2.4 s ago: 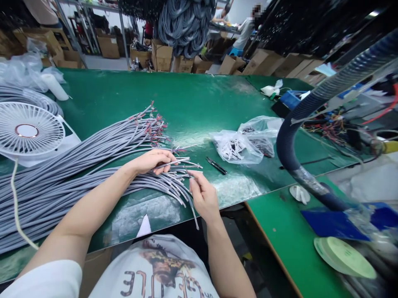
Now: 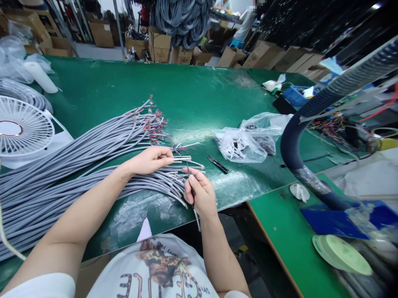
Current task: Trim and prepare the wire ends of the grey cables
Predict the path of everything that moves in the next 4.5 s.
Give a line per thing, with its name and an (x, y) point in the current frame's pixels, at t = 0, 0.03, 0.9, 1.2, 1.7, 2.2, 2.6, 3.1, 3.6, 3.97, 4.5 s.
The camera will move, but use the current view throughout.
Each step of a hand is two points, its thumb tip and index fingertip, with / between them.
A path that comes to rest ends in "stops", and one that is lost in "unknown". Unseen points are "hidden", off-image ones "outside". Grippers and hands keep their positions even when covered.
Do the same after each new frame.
thin dark pick tool: (190, 180) (190, 180) (190, 179) (187, 178) (184, 180) (187, 178) (188, 179) (189, 180) (195, 173) (186, 176) (187, 175)
small bunch of grey cables: (164, 161) (164, 161) (162, 159) (160, 154) (155, 148) (162, 157) stops
left hand: (175, 161)/(169, 165) (175, 161)/(169, 164) (172, 161)/(169, 163) (171, 155)/(167, 158) (166, 148)/(166, 148) (172, 159)/(172, 162) (172, 159)/(172, 161) (172, 163)/(173, 164) (175, 166)/(168, 170) (174, 160)/(169, 165) (174, 160)/(168, 166)
right hand: (189, 174)/(184, 170) (190, 174)/(184, 170) (188, 172)/(184, 167) (186, 174)/(181, 169) (183, 176)/(178, 172) (187, 173)/(181, 170) (188, 172)/(182, 169) (188, 168)/(184, 166) (201, 161)/(198, 160) (188, 173)/(182, 170) (186, 170)/(181, 167)

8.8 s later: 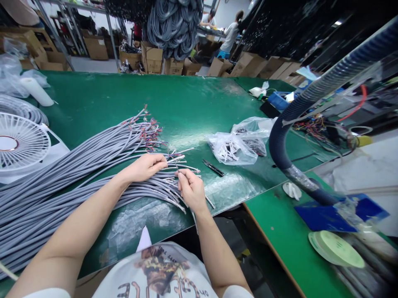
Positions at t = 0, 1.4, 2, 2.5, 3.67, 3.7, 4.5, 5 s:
thin dark pick tool: (180, 176) (173, 180) (181, 173) (181, 171) (183, 171) (183, 171) (178, 167) (177, 165)
small bunch of grey cables: (158, 164) (159, 168) (163, 166) (167, 169) (164, 166) (164, 166) (156, 161) (157, 161)
left hand: (167, 164)/(164, 169) (170, 169)/(162, 177) (172, 168)/(174, 167) (177, 169)/(176, 171) (173, 169)/(173, 167) (173, 171)/(172, 167) (166, 159)/(164, 160) (167, 160)/(164, 161)
right hand: (180, 174)/(173, 175) (174, 177)/(168, 181) (182, 175)/(176, 174) (182, 173)/(176, 175) (183, 175)/(178, 169) (184, 174)/(179, 168) (180, 173)/(174, 164) (178, 170)/(172, 162)

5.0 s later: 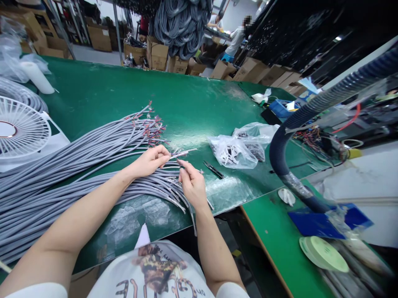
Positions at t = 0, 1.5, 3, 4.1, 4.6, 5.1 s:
thin dark pick tool: (181, 164) (181, 164) (154, 207) (180, 163) stops
right hand: (182, 169)/(176, 161) (181, 167)/(176, 164) (168, 196)/(159, 184) (179, 166)/(173, 160) stops

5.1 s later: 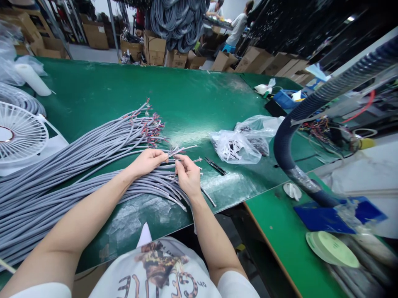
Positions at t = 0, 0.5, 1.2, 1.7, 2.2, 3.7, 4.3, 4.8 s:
thin dark pick tool: (178, 160) (179, 159) (178, 169) (175, 170) (186, 165) (177, 162) (194, 156) (178, 160)
small bunch of grey cables: (159, 158) (161, 158) (160, 159) (161, 160) (170, 166) (165, 158) stops
left hand: (171, 156)/(167, 164) (171, 157)/(167, 164) (170, 156)/(164, 164) (169, 156)/(169, 160) (179, 165)/(180, 164) (176, 154)/(172, 156) stops
right hand: (177, 162)/(173, 157) (178, 161)/(173, 160) (179, 171)/(175, 170) (174, 178)/(169, 168) (186, 165)/(186, 153) (179, 167)/(173, 154) (190, 158)/(188, 147) (178, 163)/(173, 152)

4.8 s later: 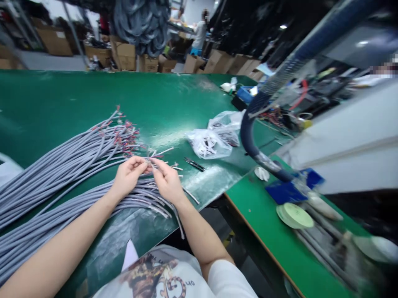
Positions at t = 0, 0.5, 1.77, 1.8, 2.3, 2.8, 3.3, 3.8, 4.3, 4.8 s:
thin dark pick tool: (154, 166) (153, 168) (165, 169) (164, 169) (161, 168) (160, 169) (165, 169) (164, 172) (153, 191) (164, 164)
left hand: (150, 163)/(147, 165) (149, 166)/(147, 166) (144, 166)/(143, 169) (144, 166)/(143, 168) (145, 169)/(143, 172) (147, 172)/(146, 173) (148, 172)/(146, 170) (146, 170)/(154, 169) (146, 171)/(152, 153) (144, 164)/(145, 153)
right hand: (154, 169)/(148, 159) (154, 170)/(150, 156) (169, 171)/(160, 166) (168, 171)/(159, 167) (164, 169)/(156, 166) (159, 169)/(155, 170) (158, 169)/(156, 170) (156, 171)/(155, 172) (146, 187)/(142, 189) (162, 168)/(156, 161)

